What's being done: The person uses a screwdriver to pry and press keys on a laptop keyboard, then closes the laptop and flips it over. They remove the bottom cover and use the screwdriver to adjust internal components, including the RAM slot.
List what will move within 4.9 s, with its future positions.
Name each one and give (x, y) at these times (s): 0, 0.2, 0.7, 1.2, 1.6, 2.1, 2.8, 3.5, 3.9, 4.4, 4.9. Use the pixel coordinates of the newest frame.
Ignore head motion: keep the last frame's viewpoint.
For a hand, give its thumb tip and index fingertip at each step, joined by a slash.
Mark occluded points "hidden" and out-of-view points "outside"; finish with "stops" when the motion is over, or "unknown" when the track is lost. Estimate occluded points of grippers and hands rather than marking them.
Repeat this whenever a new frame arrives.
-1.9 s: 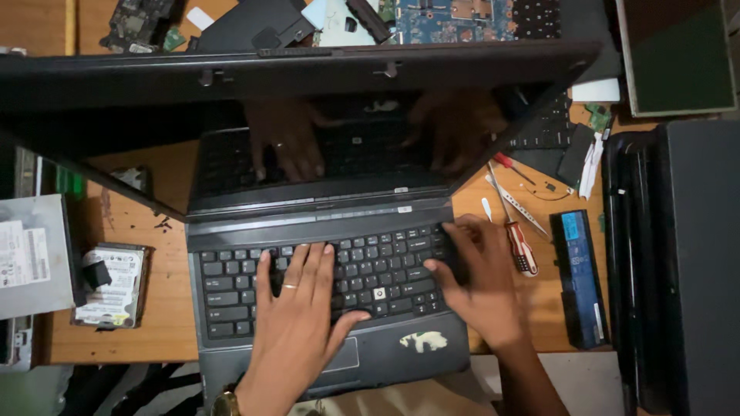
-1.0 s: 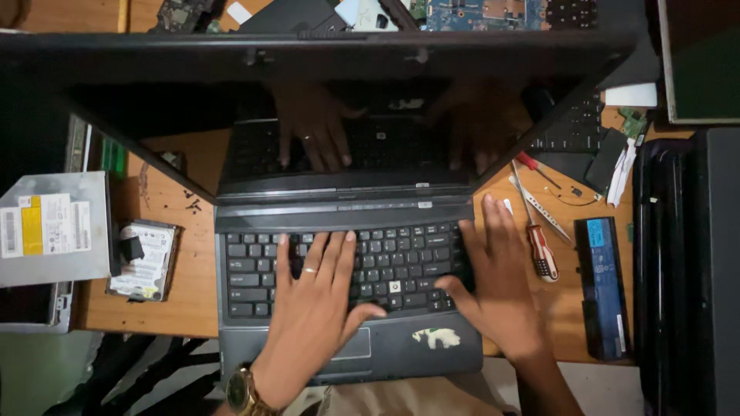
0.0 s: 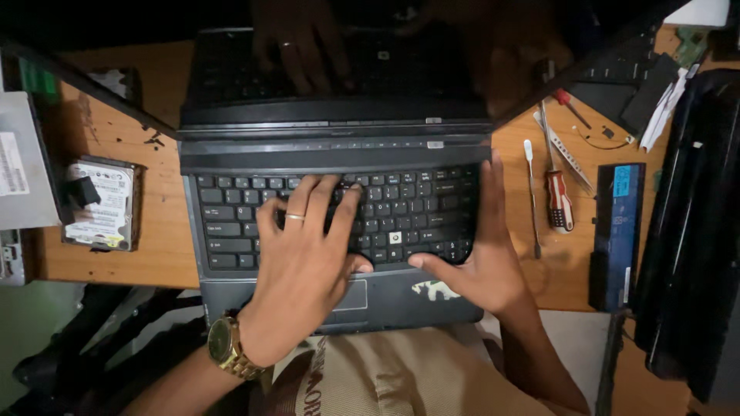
left hand: (369, 262)/(353, 189) (368, 260)/(352, 186) (363, 259)/(352, 192) (363, 256)/(353, 198) (371, 262)/(344, 205) (255, 267)/(183, 228) (269, 274)/(189, 232) (272, 258)/(193, 250) (271, 254)/(193, 249) (268, 259)/(188, 242) (258, 244)/(174, 207)
right hand: (415, 262)/(494, 162) (415, 258)/(497, 163) (413, 254)/(496, 164) (412, 252)/(488, 167) (427, 241)/(498, 162) (462, 244)/(514, 169) (442, 265)/(496, 155) (437, 256)/(509, 165) (438, 253)/(513, 168) (465, 243)/(525, 168) (532, 213)/(544, 217)

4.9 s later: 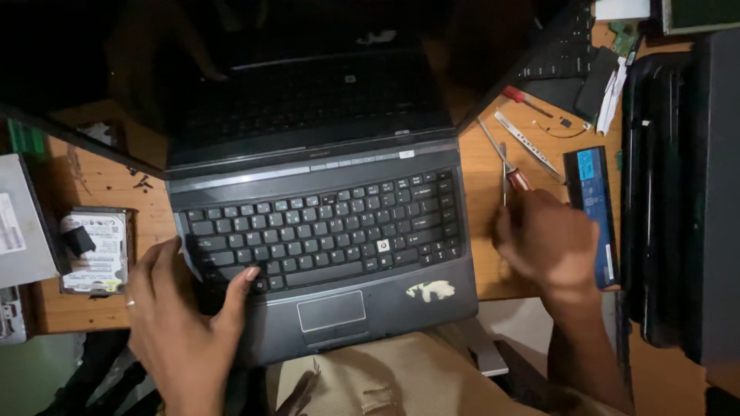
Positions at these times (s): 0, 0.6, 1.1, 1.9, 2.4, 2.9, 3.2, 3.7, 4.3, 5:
thin metal pry tool: (504, 191) (572, 231) (527, 236) (513, 224) (504, 217) (477, 192) stops
screwdriver with red and white handle: (515, 177) (532, 163) stops
left hand: (252, 270)/(170, 245) (270, 258)/(215, 223) (270, 255)/(217, 222) (302, 265)/(249, 214) (338, 264)/(290, 194) (347, 266)/(299, 189) (346, 261)/(297, 190) (362, 281)/(299, 192) (429, 291)/(393, 180) (364, 291)/(303, 202)
right hand: (504, 212)/(515, 214) (554, 225)/(543, 215) (504, 222)/(498, 220) (524, 211)/(509, 224) (471, 165)/(481, 163) (452, 159)/(457, 169) (457, 155)/(462, 175) (450, 157)/(460, 167) (442, 154)/(468, 164) (354, 246)/(349, 192)

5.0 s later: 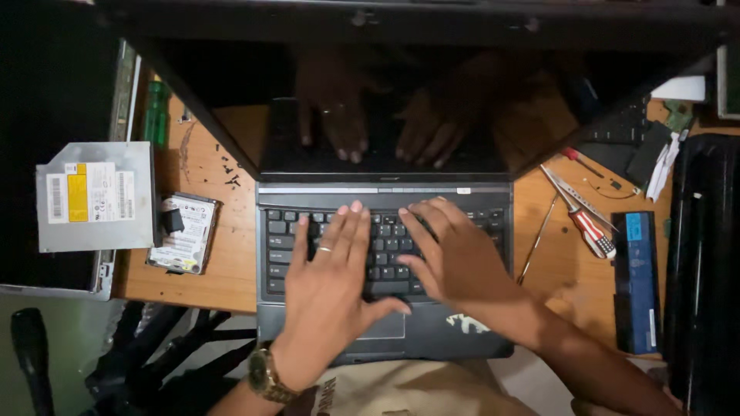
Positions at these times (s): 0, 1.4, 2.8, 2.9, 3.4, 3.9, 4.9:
left hand: (406, 309)/(363, 216) (355, 303)/(267, 202) (280, 248)/(239, 203) (287, 249)/(250, 202) (293, 244)/(253, 198) (287, 242)/(259, 198) (289, 244)/(261, 198)
right hand: (401, 264)/(406, 213) (308, 286)/(294, 211) (303, 292)/(288, 215) (304, 302)/(293, 215) (296, 301)/(274, 204) (300, 314)/(280, 203) (304, 321)/(277, 201)

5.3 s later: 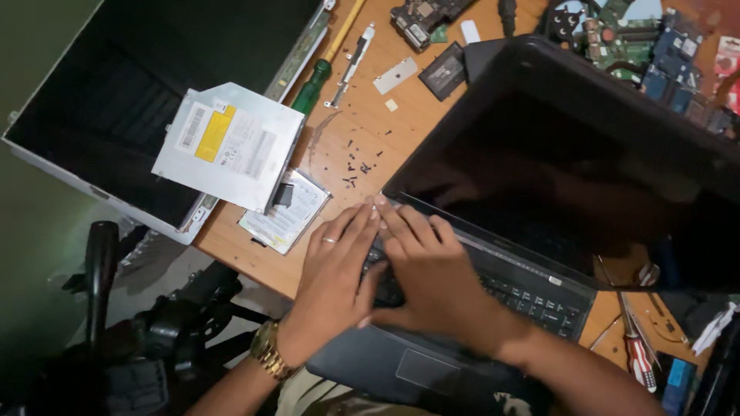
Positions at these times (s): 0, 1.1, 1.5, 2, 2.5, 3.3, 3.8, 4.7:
thin metal pry tool: (605, 332) (605, 332) (605, 332) (605, 332) (667, 415) (424, 192) (415, 178) hidden
left hand: (378, 266)/(375, 215) (393, 265)/(381, 204) (399, 270)/(380, 208) (397, 274)/(387, 212) (396, 275)/(385, 214) (404, 270)/(386, 209) (403, 268)/(386, 207) (409, 266)/(389, 209)
right hand: (365, 323)/(386, 227) (410, 283)/(420, 245) (598, 302)/(614, 293) (670, 392)/(676, 404) (663, 392)/(671, 387) (429, 217)/(429, 198) (428, 201)/(415, 183) (394, 182)/(378, 148)

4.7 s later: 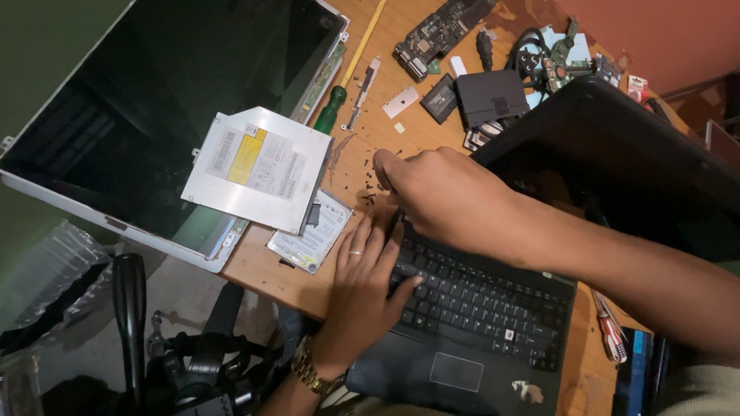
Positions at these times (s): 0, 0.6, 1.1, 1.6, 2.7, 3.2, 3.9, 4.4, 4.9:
thin metal pry tool: hidden hidden (474, 249) (490, 248) (497, 267) (466, 282) (538, 313) (589, 337) (574, 346)
left hand: (419, 276)/(397, 225) (407, 270)/(391, 230) (413, 274)/(392, 225) (418, 285)/(391, 226) (438, 310)/(417, 245) (434, 310)/(418, 250) (467, 367)/(461, 292) (452, 341)/(442, 275) (427, 287)/(425, 259)
right hand: (410, 201)/(396, 172) (388, 245)/(378, 222) (444, 235)/(448, 229) (462, 237)/(459, 234) (477, 263)/(479, 262) (442, 268)/(447, 265) (523, 305)/(516, 293) (565, 323)/(556, 316) (559, 336)/(554, 337)

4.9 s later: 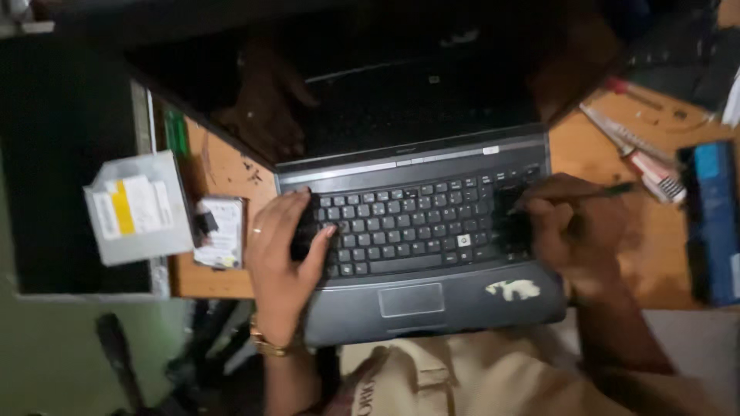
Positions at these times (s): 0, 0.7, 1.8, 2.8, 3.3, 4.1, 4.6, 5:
dark gray Acer laptop: (414, 188) (414, 188) (414, 188) (414, 188) (414, 188) (391, 188) (408, 235) (410, 239)
thin metal pry tool: (572, 198) hidden hidden (620, 192) stops
left hand: (329, 224)/(306, 200) (326, 218)/(316, 204) (348, 237)/(310, 198) (380, 263)/(327, 193) (330, 234)/(285, 195) (103, 183)/(174, 127) (193, 284)/(251, 286) (287, 311)/(291, 281)
right hand: (538, 197)/(538, 199) (512, 207)/(521, 203) (483, 208)/(483, 173) (374, 298)/(351, 196) (492, 255)/(507, 197) (569, 197)/(602, 131) (668, 234)/(591, 159) (583, 243)/(565, 201)

